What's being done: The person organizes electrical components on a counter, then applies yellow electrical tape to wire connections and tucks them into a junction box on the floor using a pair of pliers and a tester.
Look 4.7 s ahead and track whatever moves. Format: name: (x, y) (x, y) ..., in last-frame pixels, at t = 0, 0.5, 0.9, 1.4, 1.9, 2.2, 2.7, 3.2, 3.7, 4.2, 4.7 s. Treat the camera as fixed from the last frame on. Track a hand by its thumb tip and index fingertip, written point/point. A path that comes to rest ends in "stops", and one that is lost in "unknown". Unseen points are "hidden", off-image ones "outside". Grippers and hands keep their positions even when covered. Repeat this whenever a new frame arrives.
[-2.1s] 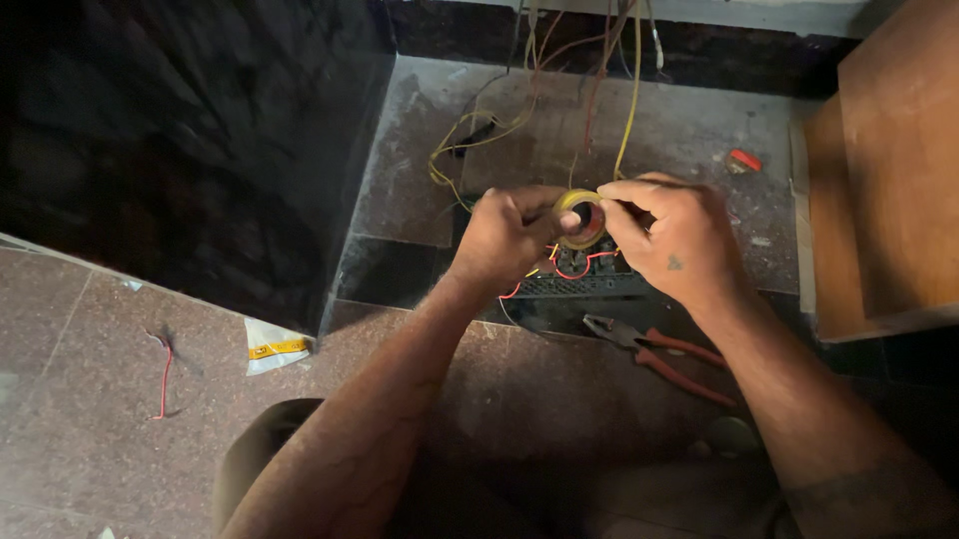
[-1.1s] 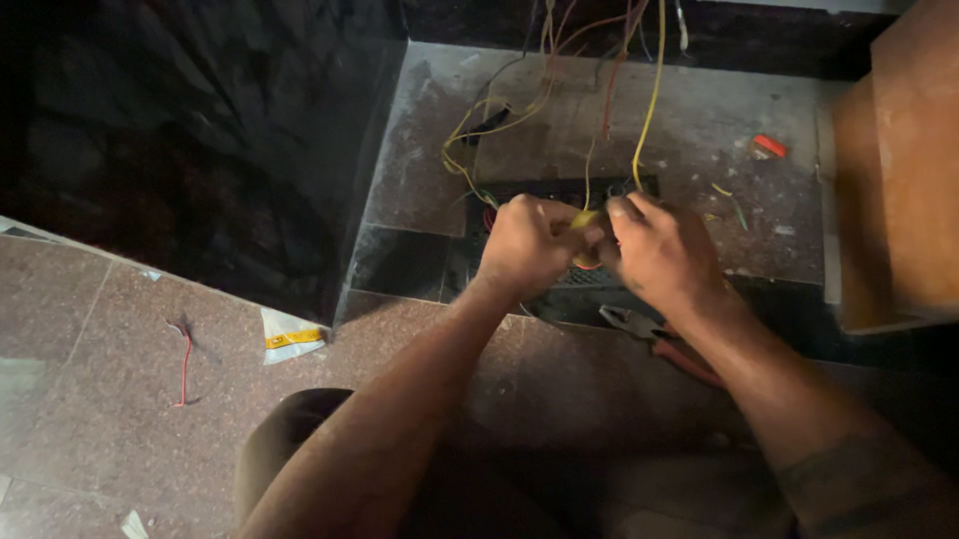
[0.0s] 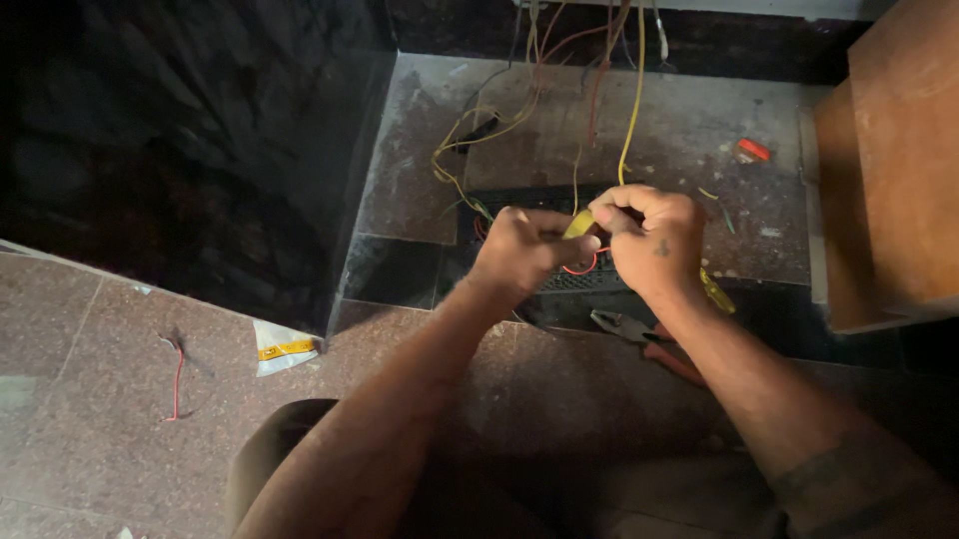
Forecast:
yellow electrical tape roll: (580, 228) (609, 247) (629, 270) (613, 267) (623, 252) (583, 229) (574, 214) (559, 199) (560, 205) (561, 206) (568, 208)
left hand: (592, 246)/(589, 242) (625, 286)/(608, 277) (625, 301)/(627, 288) (623, 282)/(614, 288) (607, 272)/(623, 273) (571, 225)/(588, 241) (544, 185)/(558, 181) (557, 189)/(556, 180) (561, 194)/(565, 193) (573, 197)/(566, 193) (546, 188)/(571, 185)
right hand: (601, 207)/(595, 205) (625, 183)/(618, 195) (655, 177)/(646, 191) (662, 178)/(670, 179) (781, 128)/(767, 147) (706, 195)/(736, 108) (576, 239)/(580, 208) (582, 219)/(579, 218) (584, 215)/(592, 224) (584, 219)/(587, 216) (616, 192)/(612, 201)

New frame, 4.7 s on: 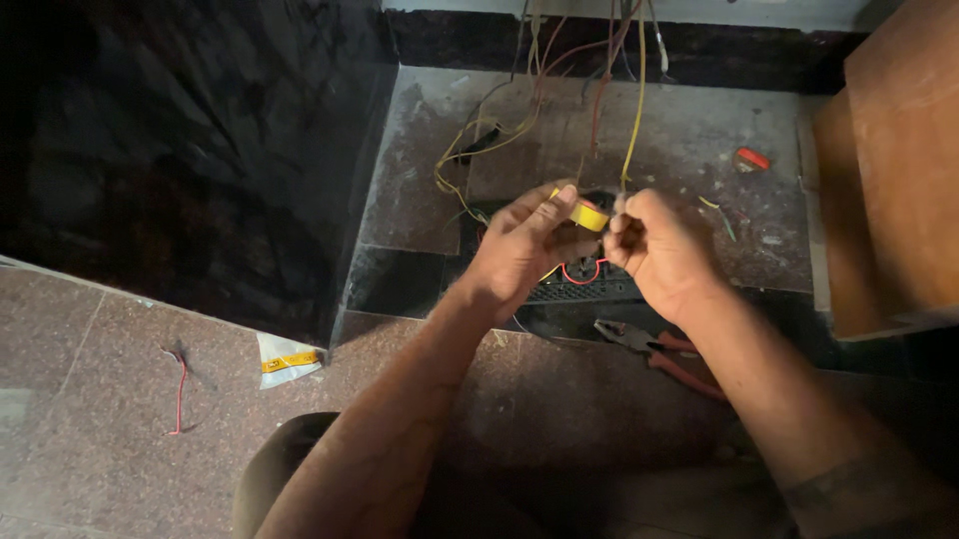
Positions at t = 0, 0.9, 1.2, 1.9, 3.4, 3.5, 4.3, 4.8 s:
yellow electrical tape roll: (581, 214) (553, 227) (547, 223) (554, 218) (569, 204) stops
left hand: (560, 193)/(584, 192) (555, 218)/(569, 216) (543, 228)/(561, 190) (543, 204)/(566, 178) (564, 220)/(572, 177) (567, 222)/(572, 180) (568, 230)/(571, 182) (573, 231)/(573, 181)
right hand: (628, 199)/(624, 208) (682, 199)/(691, 172) (565, 233)/(559, 215) (568, 231)/(558, 219) (590, 231)/(578, 217) stops

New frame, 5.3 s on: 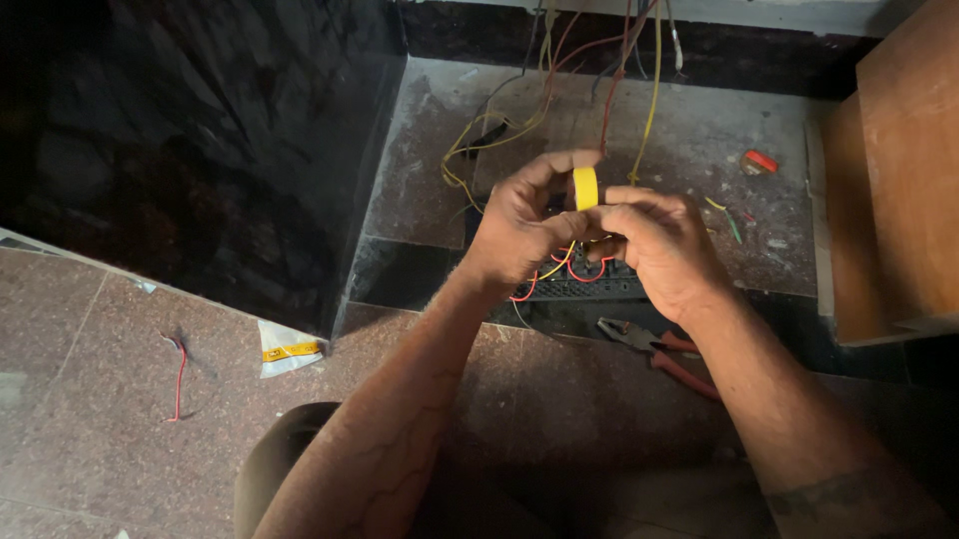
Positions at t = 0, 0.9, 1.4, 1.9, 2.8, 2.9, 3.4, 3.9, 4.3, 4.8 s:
left hand: (592, 221)/(595, 159) (582, 214)/(593, 163) (582, 228)/(593, 175) (584, 219)/(593, 166) (570, 227)/(592, 160) (572, 231)/(592, 164) (589, 239)/(594, 170) (600, 225)/(587, 156) stops
right hand: (606, 213)/(590, 202) (605, 207)/(605, 178) (601, 213)/(595, 192) (595, 199)/(595, 183) (604, 199)/(602, 185) (604, 201)/(600, 189) (600, 209)/(597, 194) (601, 193)/(606, 188) stops

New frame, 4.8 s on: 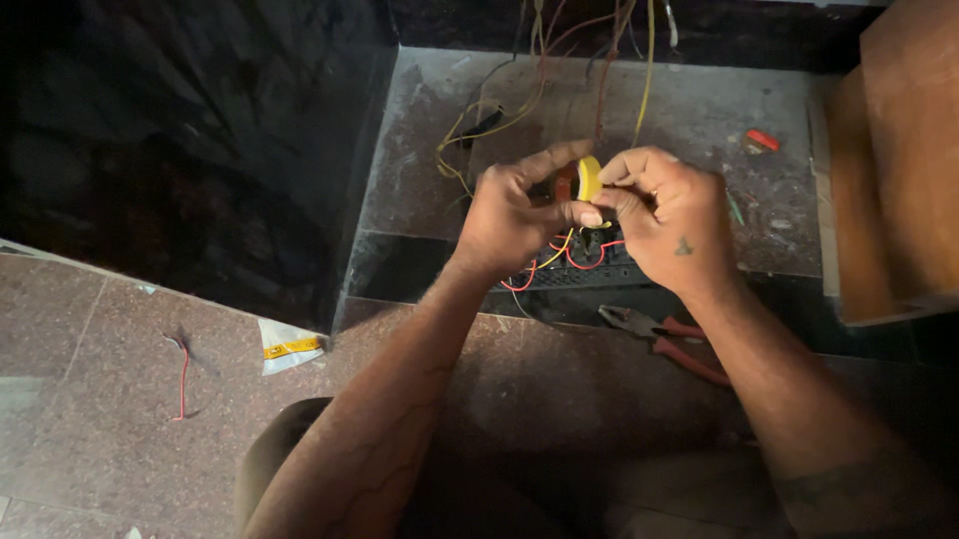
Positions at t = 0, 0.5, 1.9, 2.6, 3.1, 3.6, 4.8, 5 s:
yellow electrical tape roll: (583, 181) (582, 184) (580, 191) (580, 185) (579, 189) (579, 189) (571, 200) (572, 209)
left hand: (601, 220)/(583, 147) (601, 223)/(585, 145) (600, 230)/(582, 157) (600, 226)/(580, 154) (599, 228)/(580, 154) (602, 226)/(579, 158) (590, 238)/(575, 160) (582, 249)/(574, 175)
right hand: (600, 187)/(603, 180) (599, 190)/(601, 185) (599, 198)/(601, 189) (604, 195)/(600, 191) (603, 197)/(601, 193) (598, 199)/(600, 194) (597, 203)/(596, 192) (597, 211)/(600, 203)

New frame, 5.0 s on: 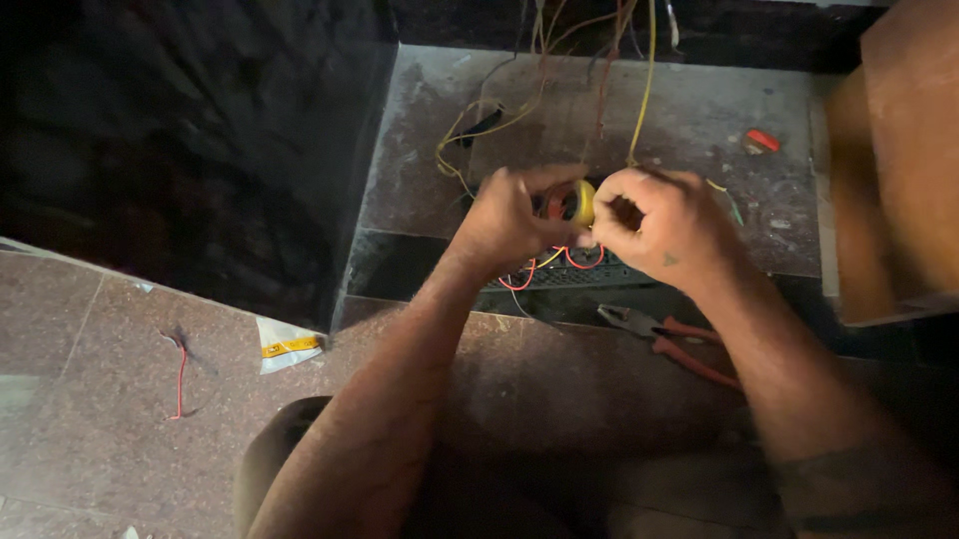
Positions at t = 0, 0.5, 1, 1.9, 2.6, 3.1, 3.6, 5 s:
yellow electrical tape roll: (575, 204) (585, 207) (579, 205) (658, 110) (637, 113) (643, 112) (647, 120) (606, 105)
thin spliced red and yellow wire: hidden hidden (585, 153) (631, 123) (613, 115) (620, 119) (617, 127) (626, 113)
left hand: (586, 244)/(577, 170) (578, 238)/(575, 194) (567, 221)/(582, 201) (642, 135)/(656, 140) (617, 131)/(620, 122) (623, 133)/(620, 125) (625, 131)/(633, 130) (625, 130)/(639, 140)
right hand: (600, 205)/(603, 197) (608, 214)/(611, 207) (615, 213)/(605, 166) (664, 123)/(662, 124) (652, 126)/(639, 111) (657, 124)/(645, 121) (650, 135)/(639, 124) (664, 94)/(662, 78)

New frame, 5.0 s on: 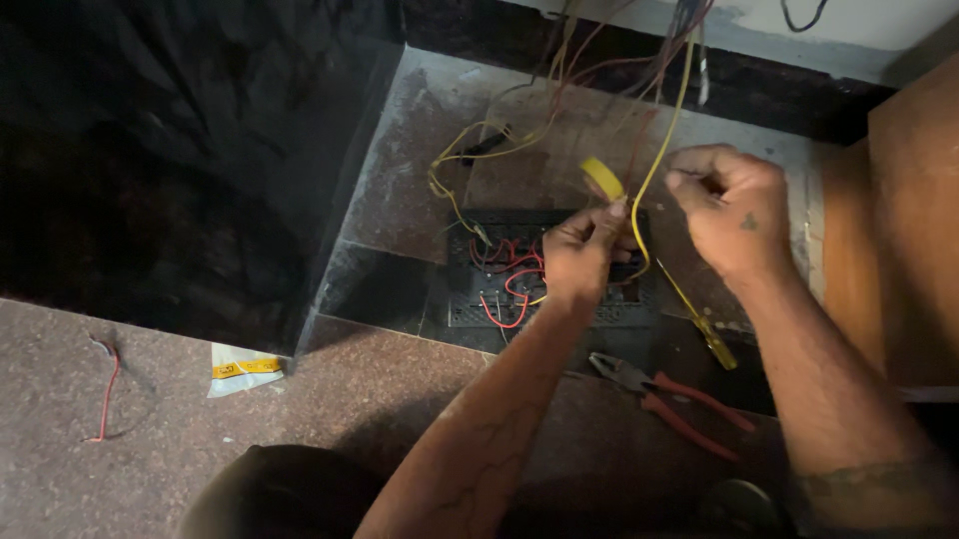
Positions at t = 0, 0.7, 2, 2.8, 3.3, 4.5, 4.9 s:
yellow electrical tape roll: (602, 180) (597, 180) (594, 198) (658, 204) (657, 207) (661, 223) (619, 191)
thin spliced red and yellow wire: (625, 195) (615, 199) (619, 224) (634, 214) (632, 202) (644, 204) (637, 221)
left hand: (619, 209)/(631, 220) (609, 203)/(621, 216) (627, 234)/(629, 228) (621, 218)/(634, 221) (623, 203)/(622, 196) (630, 213)/(632, 209) (646, 231)/(649, 230)
right hand: (667, 184)/(667, 168) (639, 197)/(624, 194) (629, 198)/(613, 186) (647, 237)/(662, 210) (653, 221)/(671, 216) (663, 201)/(691, 224) (633, 207)/(630, 188)

